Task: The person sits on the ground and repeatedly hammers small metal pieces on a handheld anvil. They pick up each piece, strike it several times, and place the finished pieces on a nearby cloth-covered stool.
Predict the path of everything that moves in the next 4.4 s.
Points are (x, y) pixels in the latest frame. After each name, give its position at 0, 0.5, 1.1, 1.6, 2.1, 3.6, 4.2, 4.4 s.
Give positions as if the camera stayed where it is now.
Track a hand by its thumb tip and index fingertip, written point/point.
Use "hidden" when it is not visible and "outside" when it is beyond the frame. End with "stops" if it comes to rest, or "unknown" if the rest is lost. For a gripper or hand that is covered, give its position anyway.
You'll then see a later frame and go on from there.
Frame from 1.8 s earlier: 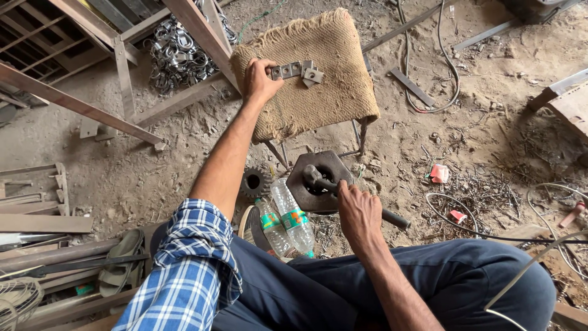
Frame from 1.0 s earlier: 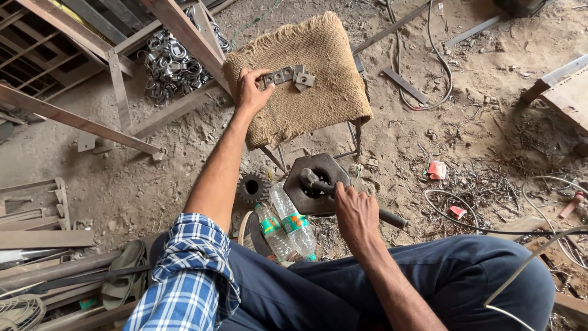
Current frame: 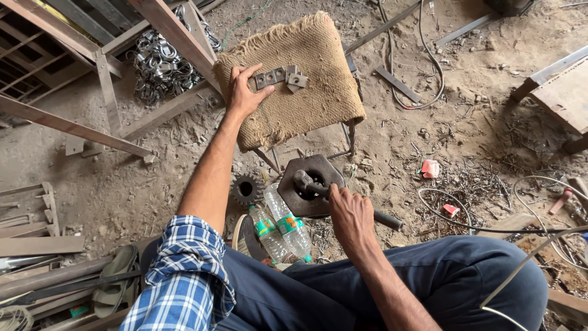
small metal plate with hole: (298, 80) (298, 80) (298, 80) (298, 80) (298, 80) (296, 63) stops
left hand: (274, 89)/(262, 67) (276, 86)/(265, 73) (277, 87)/(264, 65) (287, 79)/(278, 61) (293, 87)/(291, 66) (305, 74)/(301, 58) (290, 63)/(285, 60) (293, 75)/(282, 54)

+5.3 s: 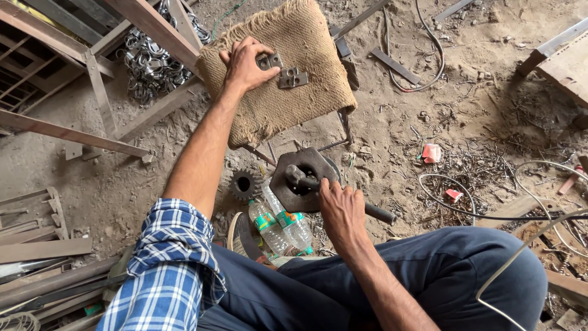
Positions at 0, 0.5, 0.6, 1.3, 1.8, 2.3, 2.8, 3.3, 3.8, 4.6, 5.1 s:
small metal plate with hole: (275, 61) (274, 61) (274, 61) (274, 63) (274, 64) (282, 56) (281, 56) hidden hidden (284, 53) (284, 53)
small metal plate with hole: (289, 73) (289, 73) (289, 73) (289, 73) (289, 73) (289, 73) (289, 73) (288, 73) (282, 60) (272, 36) (291, 50)
left hand: (279, 71)/(271, 56) (278, 72)/(270, 56) (278, 72)/(270, 55) (292, 86)/(286, 77) (284, 33)/(277, 36) (289, 63)/(279, 54) (285, 63)/(279, 51) (286, 82)/(288, 69) (275, 68)/(289, 57) (278, 45)/(276, 26) (295, 65)/(293, 44)

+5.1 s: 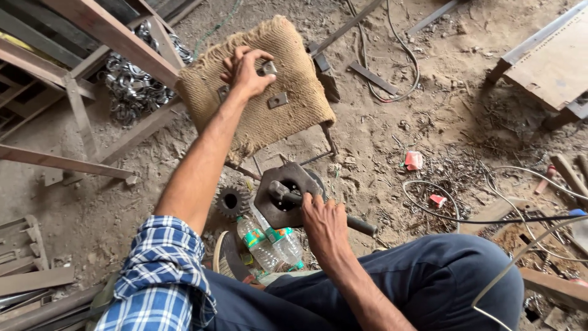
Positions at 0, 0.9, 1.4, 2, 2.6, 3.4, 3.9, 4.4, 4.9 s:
hammer with dark handle: (300, 200) (300, 200) (301, 200) (316, 189) (321, 191) (324, 197) stops
small metal plate with hole: (277, 100) (277, 100) (277, 100) (279, 101) (213, 111) (226, 116) (219, 103) (210, 97) (212, 94)
left hand: (275, 82)/(271, 62) (272, 82)/(264, 68) (270, 77)/(267, 66) (280, 101)/(281, 102) (215, 111)/(213, 109) (243, 113)/(202, 96) (222, 105)/(217, 96) (226, 97)/(212, 91) (227, 98)/(217, 91)
right hand: (320, 217)/(316, 201) (321, 220)/(316, 201) (319, 217)/(316, 204) (331, 198)/(327, 199) (321, 202)/(323, 192) (317, 209)/(327, 198) (318, 210)/(327, 198) (311, 212)/(325, 200) (313, 212)/(327, 202)

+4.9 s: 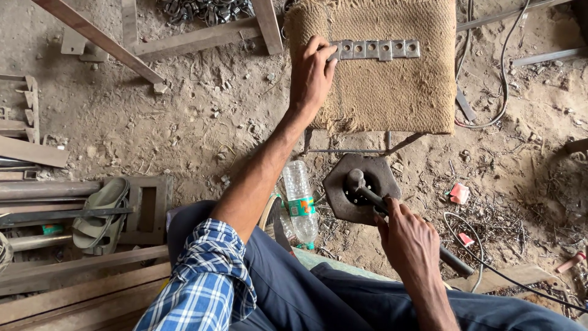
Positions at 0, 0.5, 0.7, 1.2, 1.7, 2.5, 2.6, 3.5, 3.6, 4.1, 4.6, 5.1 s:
hammer with dark handle: (380, 202) (381, 203) (379, 202) (376, 199) (374, 192) (379, 200) stops
left hand: (337, 57)/(333, 46) (338, 57)/(334, 51) (343, 57)/(335, 35) (367, 81)/(358, 45) (350, 94)/(352, 90) (335, 162)/(327, 155) (334, 164)/(327, 154) (339, 169)/(326, 158) (337, 168)/(327, 154) (332, 177)/(325, 161) (328, 182)/(323, 163) (323, 180)/(319, 163)
right hand: (378, 217)/(395, 212) (379, 217)/(394, 210) (379, 217)/(395, 213) (379, 216)/(393, 211) (384, 210)/(389, 200) (384, 111)/(397, 80) (375, 97)/(397, 62) (376, 99)/(388, 61) (366, 112)/(381, 75) outside outside outside

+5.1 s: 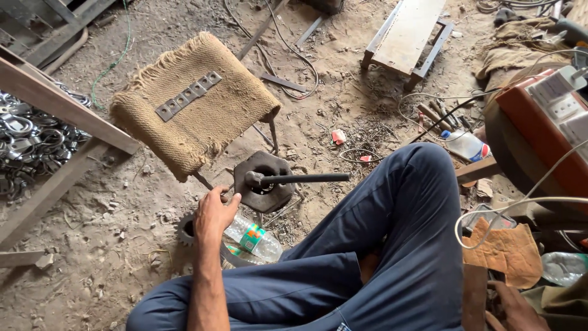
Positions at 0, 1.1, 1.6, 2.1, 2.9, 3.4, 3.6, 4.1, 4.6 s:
small metal plate with hole: hidden hidden hidden hidden (274, 184) (235, 189) (230, 191) (234, 188) (236, 186)
left hand: (237, 196)/(226, 188) (237, 194)/(226, 188) (237, 194)/(226, 187) (236, 192)/(226, 187) (277, 189)/(276, 184) (238, 184)/(239, 183) (240, 189)/(233, 184) (245, 184)/(232, 179) (249, 187)/(233, 177)
right hand: (482, 308)/(485, 273) (486, 275)/(488, 272) (482, 298)/(480, 284) (499, 297)/(497, 291) (278, 189)/(277, 184) (297, 183)/(303, 174) (298, 184)/(304, 176) (297, 186)/(298, 170) (297, 185)/(298, 168)

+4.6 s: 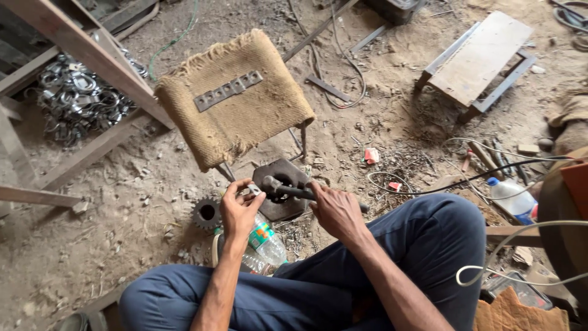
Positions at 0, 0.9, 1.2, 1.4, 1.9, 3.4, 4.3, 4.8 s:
hammer with dark handle: (304, 193) (298, 185) (299, 183) (306, 172) (300, 172) (295, 175) (282, 188) (285, 191)
left hand: (264, 195)/(251, 180) (260, 199)/(248, 184) (263, 201)/(247, 185) (264, 199)/(253, 179) (243, 193)/(240, 178) (254, 190)/(247, 173) (240, 194)/(236, 181) (236, 198)/(226, 190)
right hand: (312, 203)/(318, 187) (311, 197)/(305, 174) (325, 195)/(317, 189) (320, 191)/(314, 173) (316, 190)/(306, 171) (315, 196)/(299, 175) (306, 203)/(284, 190) (306, 207)/(290, 192)

